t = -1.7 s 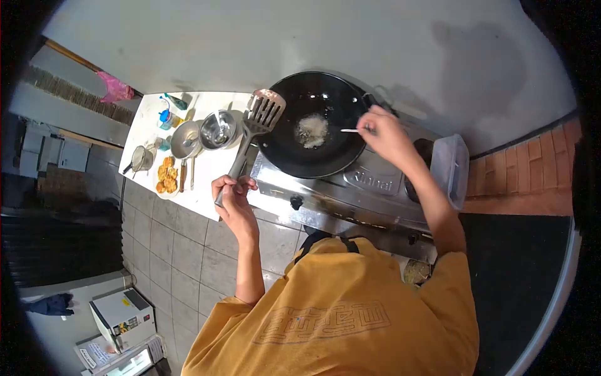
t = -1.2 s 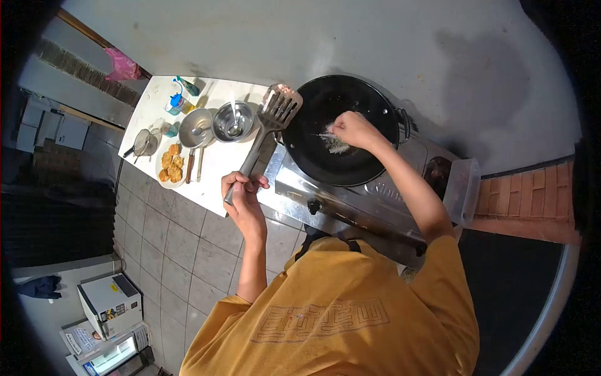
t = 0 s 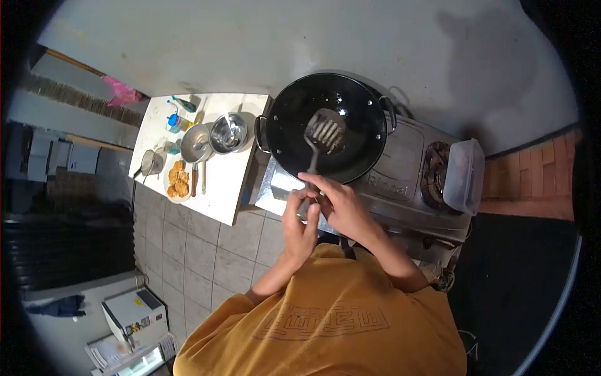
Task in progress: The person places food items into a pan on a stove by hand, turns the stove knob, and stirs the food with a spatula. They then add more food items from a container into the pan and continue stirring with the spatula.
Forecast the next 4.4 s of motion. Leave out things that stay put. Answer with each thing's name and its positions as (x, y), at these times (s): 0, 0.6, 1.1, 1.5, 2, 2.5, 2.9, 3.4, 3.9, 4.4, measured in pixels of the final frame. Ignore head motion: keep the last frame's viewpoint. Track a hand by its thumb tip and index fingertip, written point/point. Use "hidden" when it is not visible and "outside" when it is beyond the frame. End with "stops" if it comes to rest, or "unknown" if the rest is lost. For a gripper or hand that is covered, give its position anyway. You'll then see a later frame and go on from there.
slotted metal spatula with grey handle: (316, 155) (325, 170) (305, 110) (302, 114) (315, 105) (333, 107) (349, 119) (347, 125) (343, 126) (337, 105)
left hand: (317, 203)/(313, 196) (289, 212)/(279, 190) (227, 209)/(232, 204) (225, 202)/(231, 199) (230, 192)/(237, 189) (239, 189)/(245, 187) (242, 200)/(251, 196) (233, 173)/(238, 170) (241, 147)/(242, 137) (249, 142)/(250, 133)
right hand: (324, 200)/(306, 176) (323, 172)/(324, 165) (310, 105)/(310, 107) (308, 100)/(308, 105) (318, 89)/(322, 95) (327, 104)/(334, 94) (340, 107)/(347, 101) (346, 101)/(357, 103) (354, 101)/(366, 113) (334, 91)/(343, 93)

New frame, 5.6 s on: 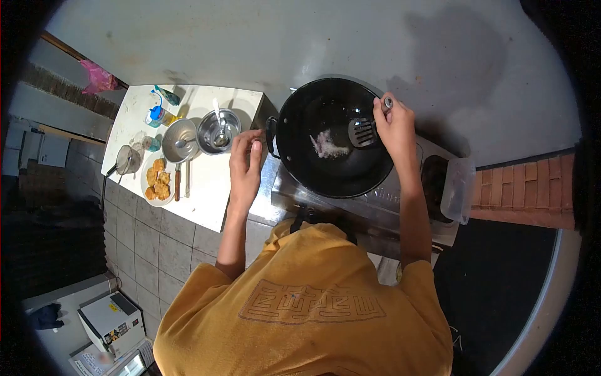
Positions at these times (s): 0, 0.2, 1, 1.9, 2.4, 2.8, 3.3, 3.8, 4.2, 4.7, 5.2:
slotted metal spatula with grey handle: (373, 123) (364, 126) (367, 129) (361, 131) (360, 132) (366, 136) (365, 134) (370, 134) (372, 129) (367, 132) (366, 134)
right hand: (377, 100)/(386, 110) (371, 104)/(380, 112) (377, 106)/(385, 115) (371, 108)/(380, 120) (369, 111)/(379, 121) (372, 112)/(381, 120) (371, 110)/(380, 119) (375, 111)/(383, 120) (380, 109)/(387, 118) stops

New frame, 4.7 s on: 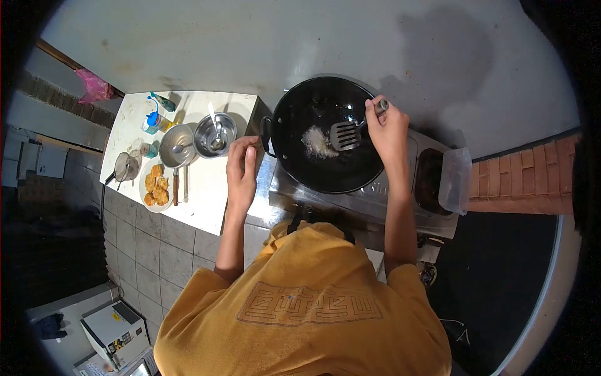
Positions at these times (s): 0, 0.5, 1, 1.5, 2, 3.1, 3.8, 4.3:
slotted metal spatula with grey handle: (360, 126) (359, 128) (354, 128) (355, 129) (350, 131) (366, 145) (368, 148) (360, 155)
right hand: (370, 103)/(377, 112) (371, 104)/(377, 114) (367, 103)/(373, 114) (369, 105)/(376, 117) (364, 107)/(368, 116) (404, 162)/(396, 157) (404, 170)/(394, 169) (370, 172)/(368, 177)

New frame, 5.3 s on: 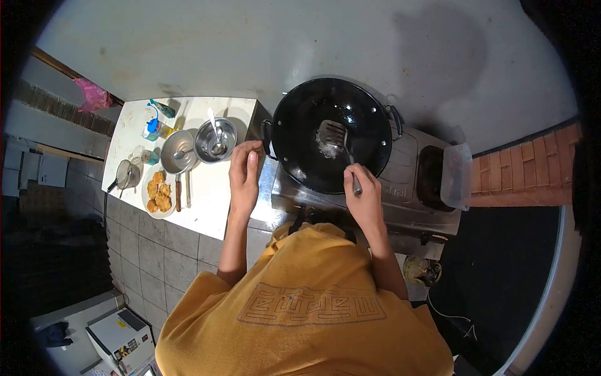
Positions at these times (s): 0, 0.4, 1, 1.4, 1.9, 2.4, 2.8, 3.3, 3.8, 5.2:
slotted metal spatula with grey handle: (346, 151) (359, 151) (360, 150) (354, 149) (357, 152) (369, 141) (363, 144) (368, 141) (373, 138) (365, 142)
left hand: (253, 153)/(261, 146) (253, 152)/(260, 145) (256, 152)/(263, 145) (256, 151)/(264, 144) (255, 150)/(264, 143) (258, 147)/(266, 140) (254, 147)/(261, 141) (255, 144)/(264, 140) (251, 165)/(259, 156) (266, 207)/(275, 198)
right hand: (347, 173)/(349, 172) (360, 168)/(362, 169) (365, 156)/(367, 161) (358, 156)/(362, 163) (363, 153)/(364, 161) (379, 142)/(383, 148) (371, 133)/(374, 139) (375, 131)/(380, 137) (380, 130)/(381, 133) (372, 127)/(375, 131)

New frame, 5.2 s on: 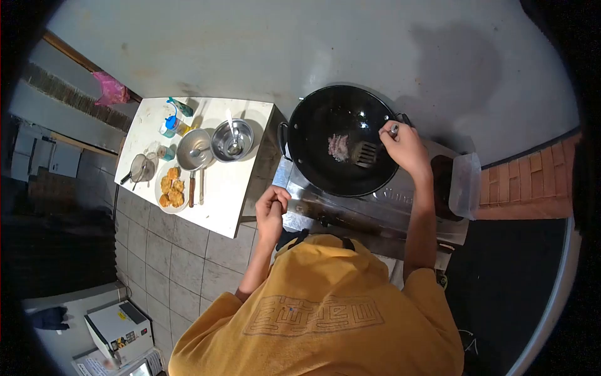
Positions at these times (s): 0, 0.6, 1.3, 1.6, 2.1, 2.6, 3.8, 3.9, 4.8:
right hand: (384, 132)/(387, 136) (377, 136)/(379, 140) (386, 130)/(388, 136) (379, 131)/(381, 136) (385, 127)/(386, 133) (387, 129)/(388, 133) (399, 141)/(402, 150) (403, 147)/(404, 156) (403, 163)/(399, 172)

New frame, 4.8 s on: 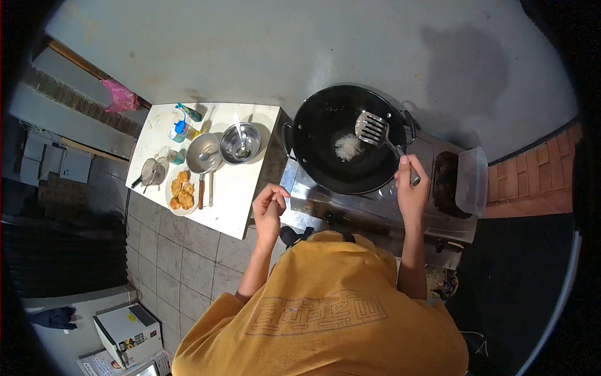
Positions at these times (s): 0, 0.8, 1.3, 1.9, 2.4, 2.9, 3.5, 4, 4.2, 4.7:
slotted metal spatula with grey handle: (389, 144) (384, 142) (388, 146) (394, 149) (390, 155) (385, 159) (375, 143) (372, 145) (379, 151) (392, 149)
left hand: (277, 204)/(287, 194) (279, 219)/(289, 210) (280, 224)/(291, 214) (283, 228)/(294, 220) (282, 232)/(294, 223) (284, 233)/(295, 223) (283, 230)/(294, 222) (282, 221)/(291, 213) (281, 219)/(290, 209) (280, 223)/(291, 214)
right hand: (404, 157)/(400, 166) (402, 165)/(397, 171) (407, 171)/(400, 168) (411, 178)/(404, 181) (407, 179)/(401, 184) (401, 180)/(401, 182) (376, 166)/(381, 164) (373, 161)/(379, 161) (384, 157)/(387, 157) (413, 153)/(406, 163)

